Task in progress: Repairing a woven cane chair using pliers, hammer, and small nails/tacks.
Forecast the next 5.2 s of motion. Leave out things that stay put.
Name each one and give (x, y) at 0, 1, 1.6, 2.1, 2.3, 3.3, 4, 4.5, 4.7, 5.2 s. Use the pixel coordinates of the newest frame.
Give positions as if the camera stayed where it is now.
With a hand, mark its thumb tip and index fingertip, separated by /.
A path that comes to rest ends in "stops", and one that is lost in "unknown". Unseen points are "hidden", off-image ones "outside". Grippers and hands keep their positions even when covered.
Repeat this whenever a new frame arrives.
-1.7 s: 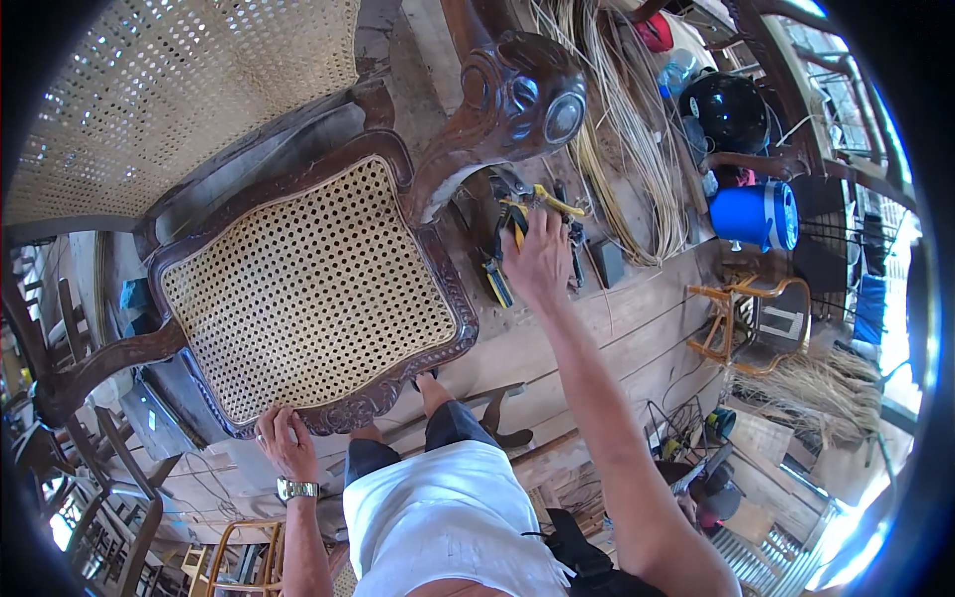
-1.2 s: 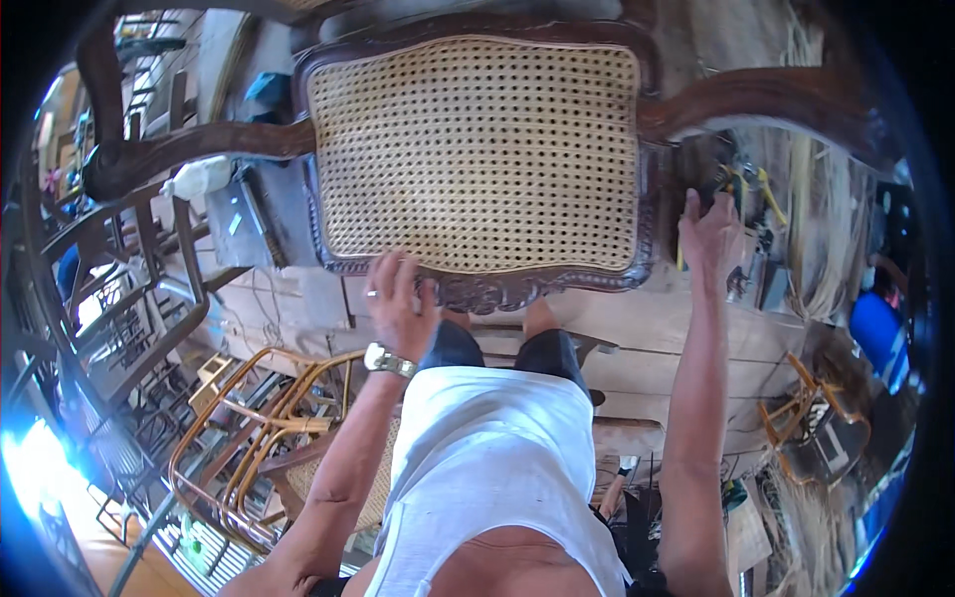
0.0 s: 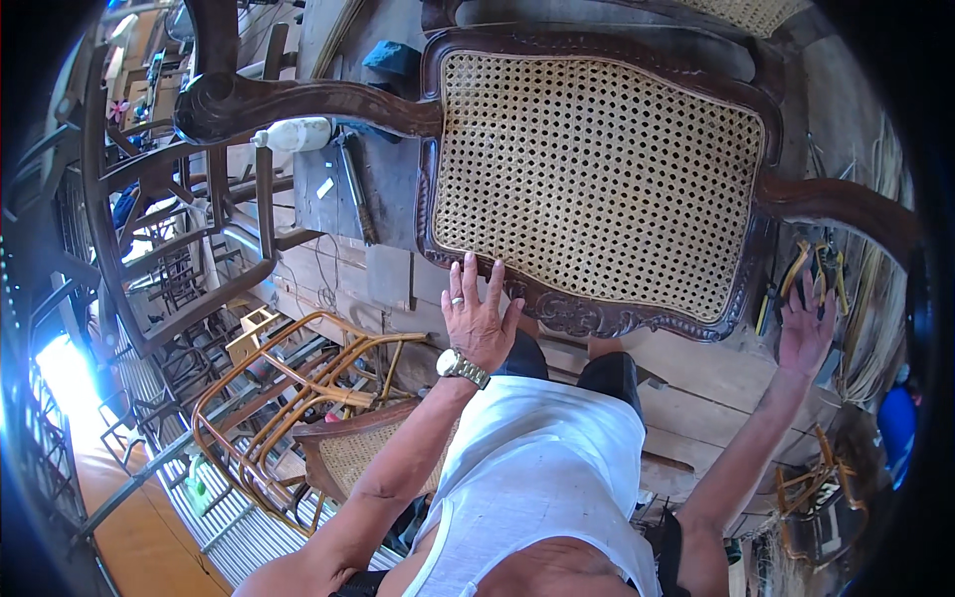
orange and black pliers: (795, 264) (742, 410) (467, 355) (504, 306) (503, 301) (511, 325) (468, 324) (529, 308) (530, 312) (503, 275)
left hand: (515, 303)/(498, 262) (510, 331)/(504, 280) (493, 333)/(502, 339) (501, 252)/(492, 245) (504, 253)/(495, 245) (506, 254)/(495, 247) (477, 292)/(479, 296) (502, 248)/(503, 235) (506, 252)/(505, 245) (502, 244)/(501, 234)
right hand: (831, 313)/(830, 284) (720, 460)/(716, 436) (448, 368)/(453, 352) (494, 325)/(494, 308) (494, 322)/(492, 304) (512, 341)/(493, 352) (458, 338)/(461, 326) (517, 327)/(508, 317) (524, 332)/(515, 320) (498, 303)/(487, 291)

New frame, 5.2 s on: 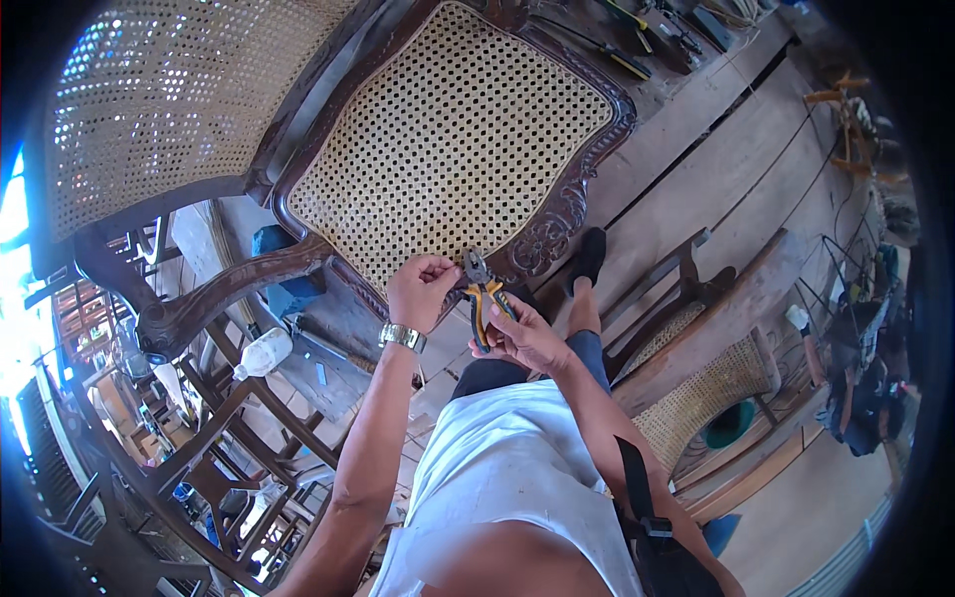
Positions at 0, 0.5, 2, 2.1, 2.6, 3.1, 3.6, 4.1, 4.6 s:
orange and black pliers: (485, 293) (484, 290) (567, 383) (574, 372) (603, 298) (641, 278) (636, 262) (615, 247) (587, 257)
left hand: (454, 272)/(447, 267) (459, 272)/(450, 266) (478, 262)/(459, 270) (478, 257)/(462, 263) (539, 287)/(514, 263) (578, 254)/(608, 250) (538, 261)/(539, 260) (539, 235)/(535, 227) (511, 252)/(496, 244)
right hand: (493, 307)/(481, 311) (493, 304)/(478, 310) (561, 419)/(556, 409) (564, 412)/(561, 403) (593, 324)/(603, 330) (646, 302)/(643, 309) (643, 284)/(631, 274) (618, 264)/(611, 265) (591, 265)/(587, 268)

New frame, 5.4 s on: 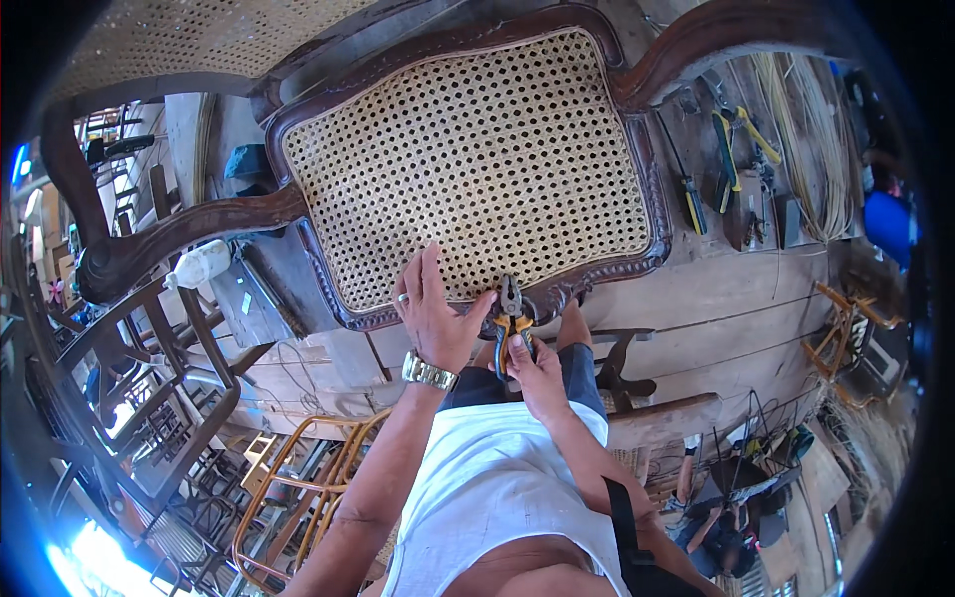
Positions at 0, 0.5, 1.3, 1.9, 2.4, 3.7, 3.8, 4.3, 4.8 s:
orange and black pliers: (513, 321) (510, 319) (507, 318) (488, 381) (495, 376) (497, 318) (498, 317) (501, 317) (513, 392)
left hand: (485, 297)/(432, 245) (486, 296)/(432, 241) (484, 295)/(426, 239) (485, 295)/(459, 253) (482, 291)/(488, 272) (469, 285)/(459, 271) (472, 283)/(462, 270) (479, 286)/(463, 276) (481, 306)/(467, 301)
right hand: (514, 337)/(501, 343) (520, 334)/(501, 334) (497, 350)/(476, 353) (484, 408)/(475, 399) (488, 405)/(484, 395) (504, 332)/(479, 346) (503, 332)/(475, 344) (478, 351)/(481, 352) (506, 432)/(511, 423)

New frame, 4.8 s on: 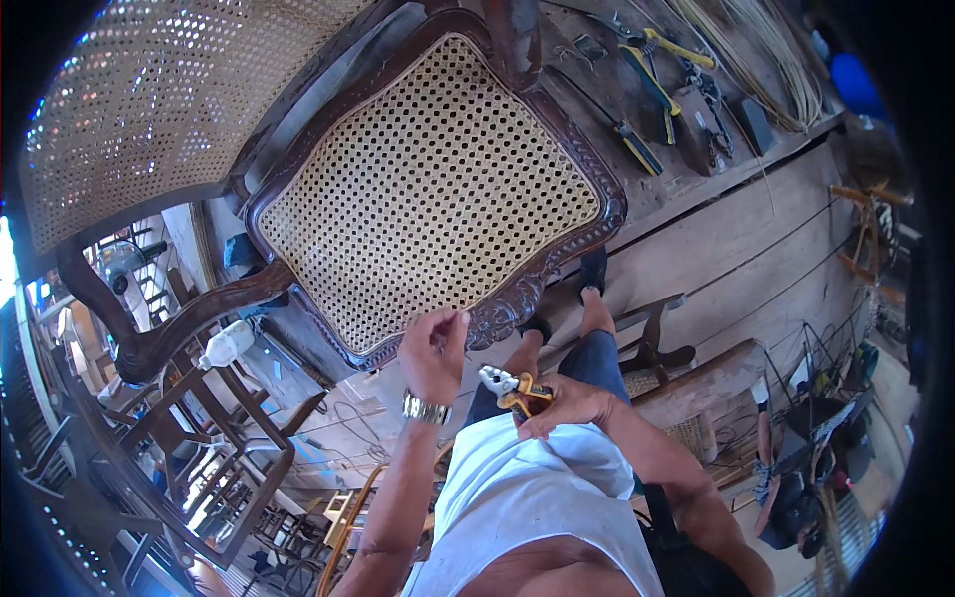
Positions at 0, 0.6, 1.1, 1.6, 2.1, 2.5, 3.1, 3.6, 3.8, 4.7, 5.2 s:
orange and black pliers: (519, 394) (535, 404) (537, 412) (637, 250) (517, 345) (489, 338) (529, 327) (655, 80) (587, 57) (594, 66) (598, 72)
left hand: (466, 320)/(454, 318) (512, 390)/(514, 378) (497, 388)/(498, 377) (524, 359)/(524, 353) (476, 386)/(481, 374) (442, 376)/(441, 369) (439, 370)/(436, 366) (484, 354)/(483, 353) (478, 351)/(480, 352) (611, 55)/(611, 70) (657, 137)/(641, 134)
right hand: (519, 435)/(526, 425) (556, 443)/(548, 447) (553, 458)/(519, 463) (630, 268)/(623, 265) (523, 367)/(519, 360) (499, 357)/(490, 357) (532, 348)/(517, 348) (648, 101)/(664, 91) (586, 80)/(609, 49) (618, 166)/(623, 140) (647, 178)/(648, 139)

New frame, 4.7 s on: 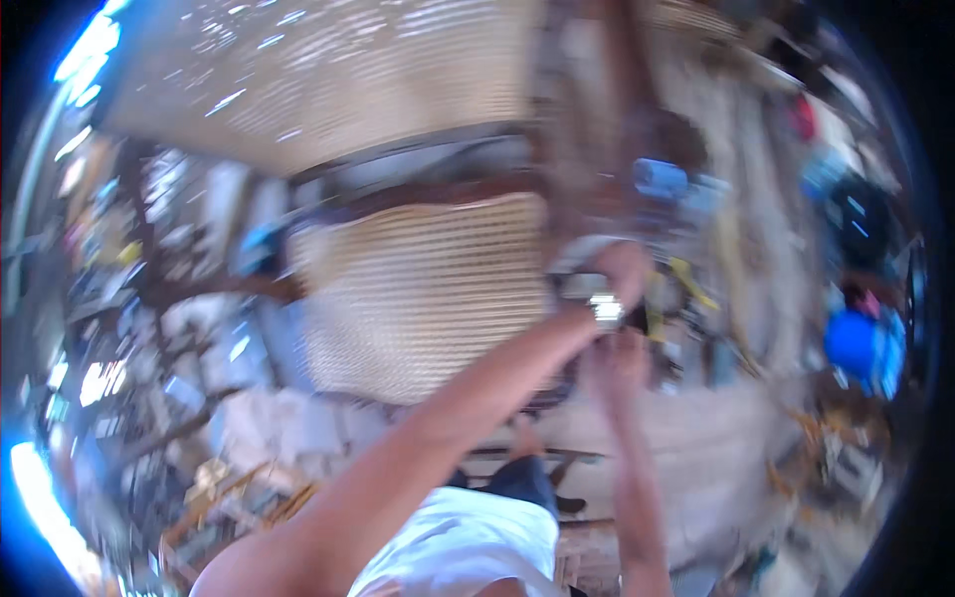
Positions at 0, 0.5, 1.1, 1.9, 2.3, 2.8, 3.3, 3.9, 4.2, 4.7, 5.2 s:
metal claw hammer: (258, 349) (258, 349) (263, 339) (331, 448) (481, 463) (449, 448) (420, 439) (415, 437) (417, 437) (414, 441) (452, 440)
left hand: (639, 263)/(633, 273) (627, 357)/(618, 347) (281, 360)/(274, 367) (348, 488)/(343, 475) (428, 447)/(428, 427) (425, 446)/(425, 418) (420, 437)/(420, 397) (406, 417)/(426, 399) unknown
right hand: (593, 350)/(609, 331) (607, 374)/(625, 346) (372, 460)/(374, 448) (328, 473)/(346, 448) (490, 465)/(502, 459) (463, 452)/(475, 434) (445, 447)/(441, 424) (441, 453)/(436, 431) (440, 449)/(435, 427) (435, 453)/(434, 430) (463, 445)/(469, 429)

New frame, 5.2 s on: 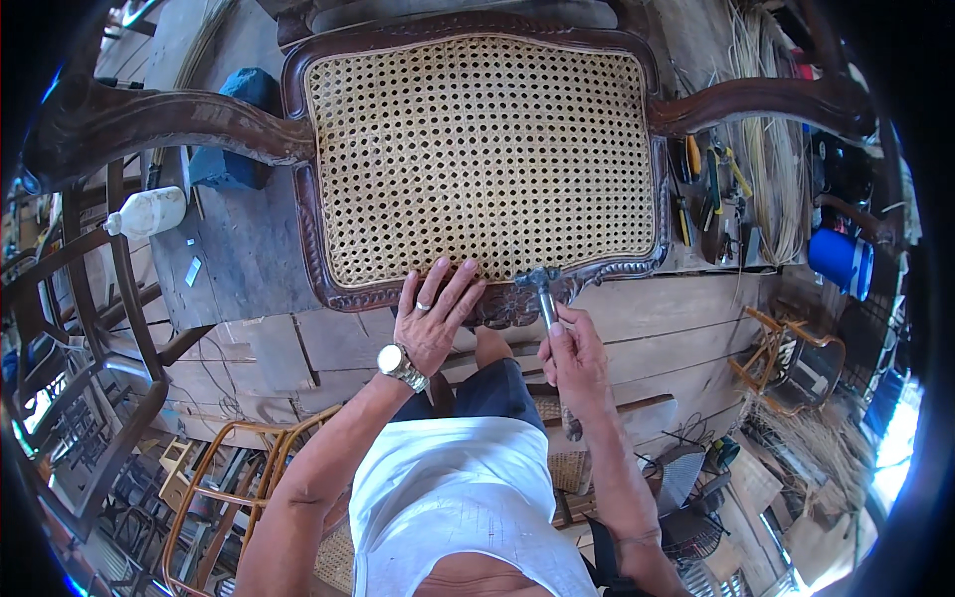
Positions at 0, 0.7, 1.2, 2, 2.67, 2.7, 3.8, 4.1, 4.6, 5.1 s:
orange and black pliers: (688, 154) (688, 154) (688, 154) (686, 151) (696, 246) (674, 264) (493, 313) (496, 311) (490, 335) (506, 351)
metal claw hammer: (552, 322) (554, 319) (683, 256) (646, 202) stops
left hand: (450, 313)/(480, 280) (449, 316)/(475, 282) (462, 331)/(473, 284) (443, 329)/(469, 292) (459, 332)/(467, 288) (459, 332)/(467, 288) (456, 331)/(479, 294) (455, 335)/(475, 291) (456, 330)/(475, 288) (462, 337)/(477, 287)
right hand: (551, 329)/(548, 310) (554, 328)/(554, 310) (675, 268)/(688, 255) (682, 157)/(700, 142) (689, 243)/(683, 235) (675, 275)/(665, 264) (505, 331)/(483, 328) (491, 339)/(465, 341) (469, 379)/(467, 360) (497, 369)/(483, 369)

